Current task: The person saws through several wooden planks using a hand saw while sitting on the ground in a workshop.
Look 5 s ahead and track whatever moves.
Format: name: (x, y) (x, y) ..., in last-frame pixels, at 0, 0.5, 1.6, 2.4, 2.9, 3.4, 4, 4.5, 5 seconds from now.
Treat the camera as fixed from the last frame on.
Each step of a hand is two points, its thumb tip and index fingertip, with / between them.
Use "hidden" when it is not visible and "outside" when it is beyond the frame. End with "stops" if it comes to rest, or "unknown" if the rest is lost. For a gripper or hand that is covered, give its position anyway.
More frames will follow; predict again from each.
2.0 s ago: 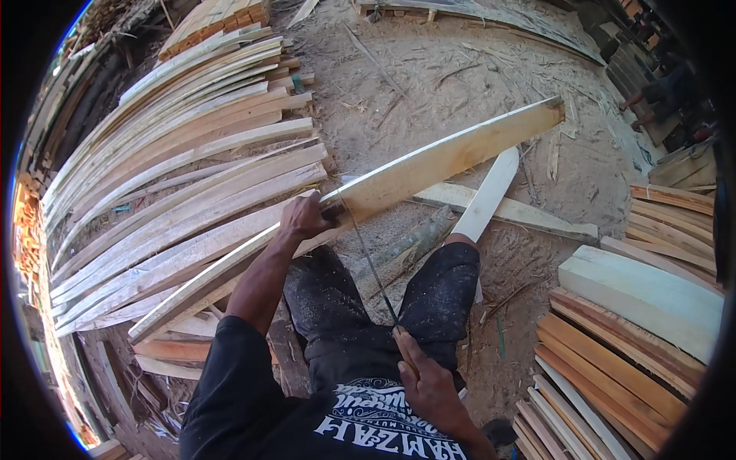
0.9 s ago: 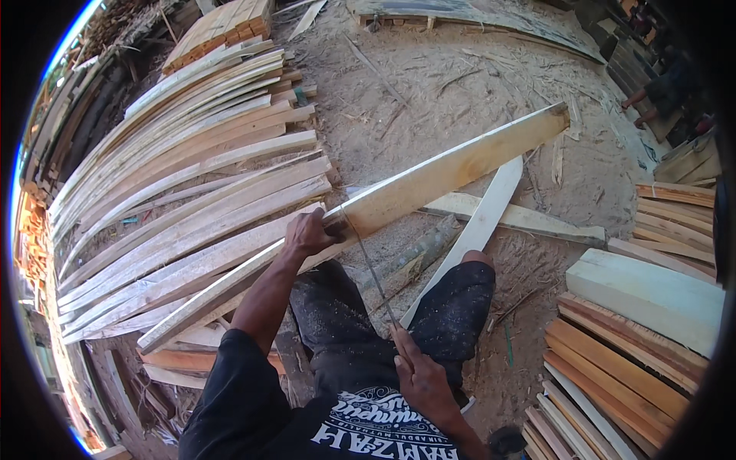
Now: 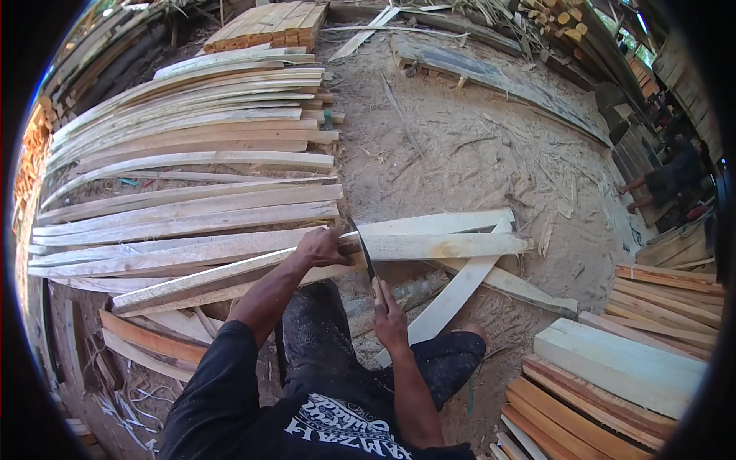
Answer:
curved hand saw: (367, 260) (481, 360) hidden hidden (473, 322) (458, 335) (464, 350) (451, 438) outside
long pale wooden plank: (236, 279) (245, 323) (253, 241) (188, 256) (188, 256) (188, 256) (188, 256) hidden hidden
thin dark wooden stick: hidden hidden (260, 363) (260, 363) (287, 351) (286, 288) (444, 235) (474, 275) (501, 314)
left hand: (352, 262)/(341, 238) (359, 329)/(352, 310) (332, 313)/(325, 303) (245, 316)/(235, 312) (202, 325)/(208, 332) (162, 224)/(170, 237) (415, 81)/(429, 79) unknown
right hand: (385, 306)/(390, 288) (463, 381)/(474, 376) (464, 324)/(473, 329) (375, 260)/(375, 261) (476, 338)/(478, 339) (436, 373)/(440, 378) (434, 390)/(434, 393) (402, 456)/(402, 457) outside

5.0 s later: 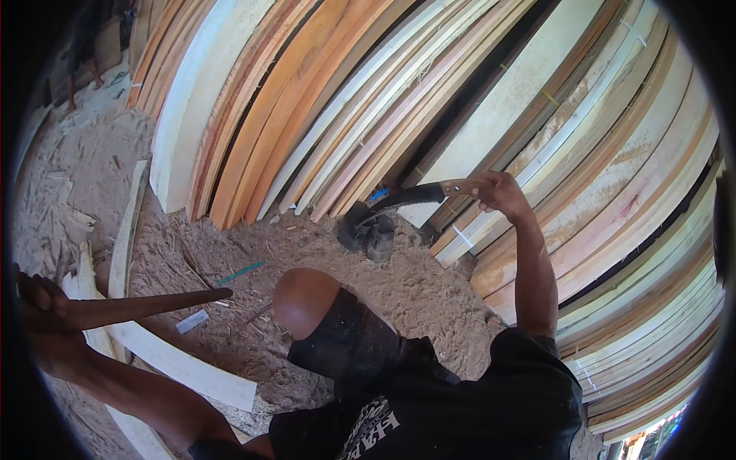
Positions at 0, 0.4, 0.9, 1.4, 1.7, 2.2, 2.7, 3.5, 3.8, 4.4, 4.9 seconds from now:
curved hand saw: (423, 193) (448, 191) (455, 196) (452, 202) (476, 179) hidden hidden hidden hidden hidden hidden
thin dark wooden stick: (98, 340) (118, 296) (159, 264) (173, 212) (184, 186) (335, 70) (480, 182) (472, 176) stops
right hand: (473, 189)/(472, 189) (483, 174)/(483, 178) (480, 181)/(483, 184) (476, 184)/(478, 180) (452, 190)/(460, 183) (367, 175)/(370, 148) (495, 152)/(495, 157) (483, 180)/(485, 178) (478, 181)/(479, 179) (487, 177)/(490, 179) (488, 170)/(490, 172)

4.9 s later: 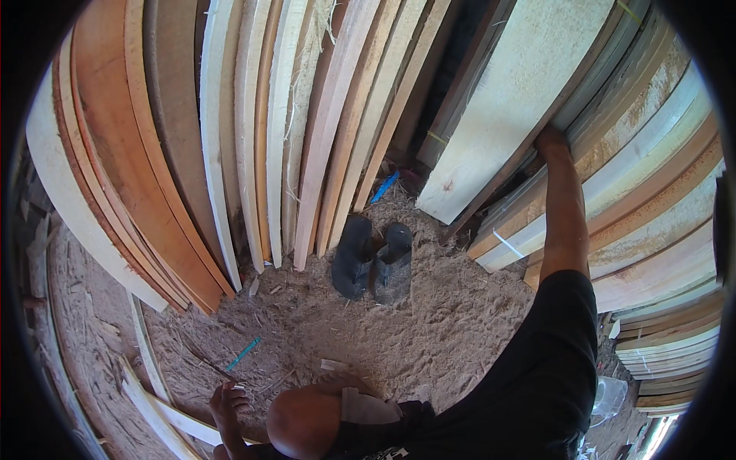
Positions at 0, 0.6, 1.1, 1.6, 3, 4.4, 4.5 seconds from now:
pale plank offcut with yellow stain: hidden hidden hidden hidden (197, 430) (221, 405) (229, 408)
white plank offcut: (190, 426) (190, 426) (190, 426) (190, 426) (209, 457) outside outside
pale plank offcut: hidden hidden hidden hidden (163, 440) (187, 421) (192, 422)
tapered rough plank offcut: (146, 351) (146, 351) (146, 351) (146, 351) (146, 351) (225, 405) (235, 411)
left hand: (222, 385)/(233, 385) (221, 386)/(232, 387) (220, 384)/(231, 385) (209, 415)/(218, 415) outside (242, 459)/outside outside
right hand: (541, 126)/(544, 126) (542, 118)/(544, 116) (536, 126)/(538, 129) (480, 216)/(484, 204) (268, 438)/(268, 429) (271, 444)/(268, 433) (278, 448)/(276, 437)

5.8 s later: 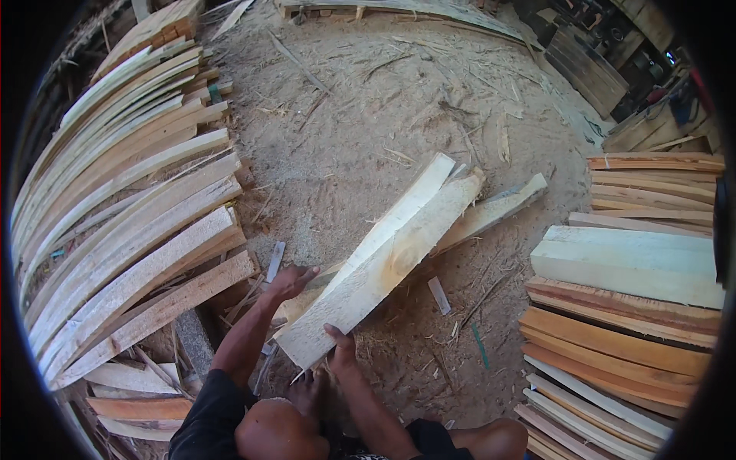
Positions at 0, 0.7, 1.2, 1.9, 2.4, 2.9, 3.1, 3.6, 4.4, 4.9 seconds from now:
pale plank offcut with yellow stain: (385, 267) (450, 285) (558, 362) (552, 363) outside outside outside outside outside hidden
tapered rough plank offcut: (466, 224) (406, 285) hidden hidden outside hidden outside outside outside hidden
left hand: (317, 267)/(306, 281) (382, 364)/(327, 314) (578, 431)/(500, 429) (390, 265)/(385, 244) outside/(477, 6) outside outside outside outside unknown
right hand: (327, 327)/(331, 311) (381, 388)/(355, 356) (527, 456)/(491, 447) unknown

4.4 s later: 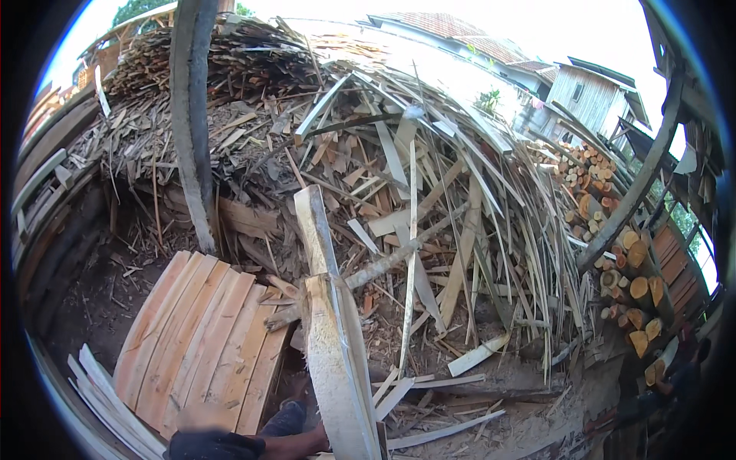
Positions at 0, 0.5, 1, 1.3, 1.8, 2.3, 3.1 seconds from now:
log with mottled bark: (374, 270) (374, 270) (372, 302) (373, 308) (357, 335) (271, 207) hidden
left hand: (336, 406)/(351, 412) (325, 115)/(339, 125) (301, 323)/(290, 319) (305, 324)/(293, 317) (232, 388)/(215, 380) (239, 343)/(230, 344) (288, 322)/(285, 297)
right hand: outside (349, 62)/(374, 45) outside (339, 426)/(342, 430) (353, 313)/(348, 317) (257, 248)/(261, 252) outside

